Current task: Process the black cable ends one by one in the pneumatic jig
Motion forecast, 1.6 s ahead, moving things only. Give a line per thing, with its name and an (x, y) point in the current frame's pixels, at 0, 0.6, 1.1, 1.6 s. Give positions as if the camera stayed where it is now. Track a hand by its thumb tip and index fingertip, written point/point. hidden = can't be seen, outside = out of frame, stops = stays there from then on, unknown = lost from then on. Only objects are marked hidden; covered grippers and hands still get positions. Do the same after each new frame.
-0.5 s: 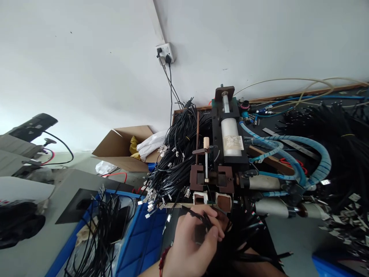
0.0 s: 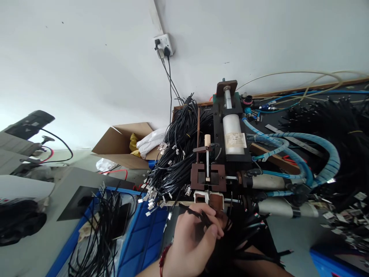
bundle of black cables: (236, 239) outside (238, 273) (239, 255)
left hand: (212, 225)/(213, 216) (206, 233)/(203, 230) (210, 233)/(210, 212) (203, 212)/(204, 197)

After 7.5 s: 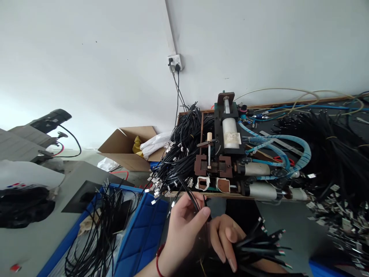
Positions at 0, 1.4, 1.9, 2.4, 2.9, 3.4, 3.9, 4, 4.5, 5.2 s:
bundle of black cables: (248, 248) (232, 208) (230, 210) (240, 234) (243, 235) (238, 229) (234, 222) (234, 222) (241, 230) (238, 229)
left hand: (209, 207)/(204, 202) (208, 183)/(210, 183) (207, 182)/(208, 185) (205, 196)/(209, 191) (212, 203)/(213, 190) (203, 198)/(204, 198) (207, 191)/(207, 193) (207, 192)/(207, 192) (202, 195)/(201, 184) (205, 193)/(210, 182)
right hand: (217, 216)/(223, 253) (212, 196)/(204, 204) (208, 195)/(214, 217) (227, 227)/(222, 236) (214, 215)/(210, 219) (214, 209)/(209, 216) (211, 205)/(206, 212) (210, 206)/(205, 212) (221, 220)/(216, 224) (212, 205)/(207, 216)

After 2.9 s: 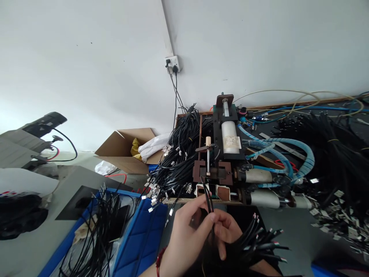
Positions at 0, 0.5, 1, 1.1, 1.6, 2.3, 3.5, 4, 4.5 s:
bundle of black cables: (245, 250) (240, 242) (236, 234) (236, 235) (243, 244) (240, 242) (233, 260) (213, 274) (204, 219)
left hand: (211, 213)/(213, 199) (203, 209)/(203, 209) (207, 203)/(206, 203) (206, 203)/(206, 203) (201, 205)/(200, 192) (205, 202)/(210, 190) (198, 234)/(181, 243) outside unknown
right hand: (214, 226)/(210, 229) (214, 218)/(209, 225) (211, 214)/(205, 221) (210, 215)/(204, 221) (221, 231)/(216, 234) (211, 215)/(207, 227) (212, 223)/(210, 234) (262, 260)/outside outside/(233, 261)

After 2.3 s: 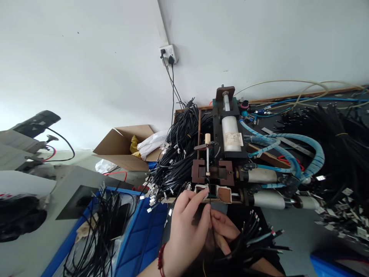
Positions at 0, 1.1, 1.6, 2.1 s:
bundle of black cables: (242, 248) (235, 266) outside (204, 223)
left hand: (204, 205)/(209, 191) (198, 238)/(180, 248) outside unknown
right hand: (212, 217)/(207, 229) (213, 227)/(210, 237) (266, 265)/outside outside/(235, 266)

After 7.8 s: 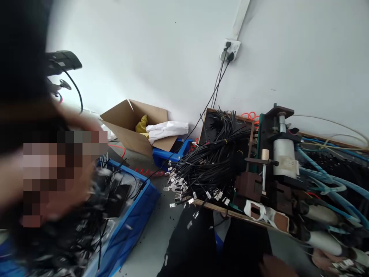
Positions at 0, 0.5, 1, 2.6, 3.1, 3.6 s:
bundle of black cables: hidden outside outside hidden hidden (251, 228)

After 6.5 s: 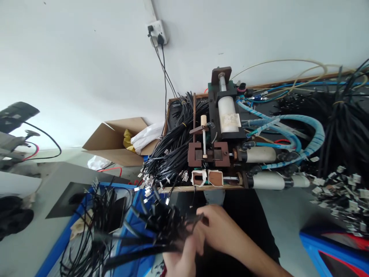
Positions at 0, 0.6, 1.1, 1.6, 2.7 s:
bundle of black cables: (167, 227) (179, 213) (180, 203) (176, 203) (166, 221)
right hand: (191, 218)/(205, 233) (208, 204)/(204, 213) (201, 204)/(198, 205) (206, 191)/(201, 194) (193, 218)/(205, 226)

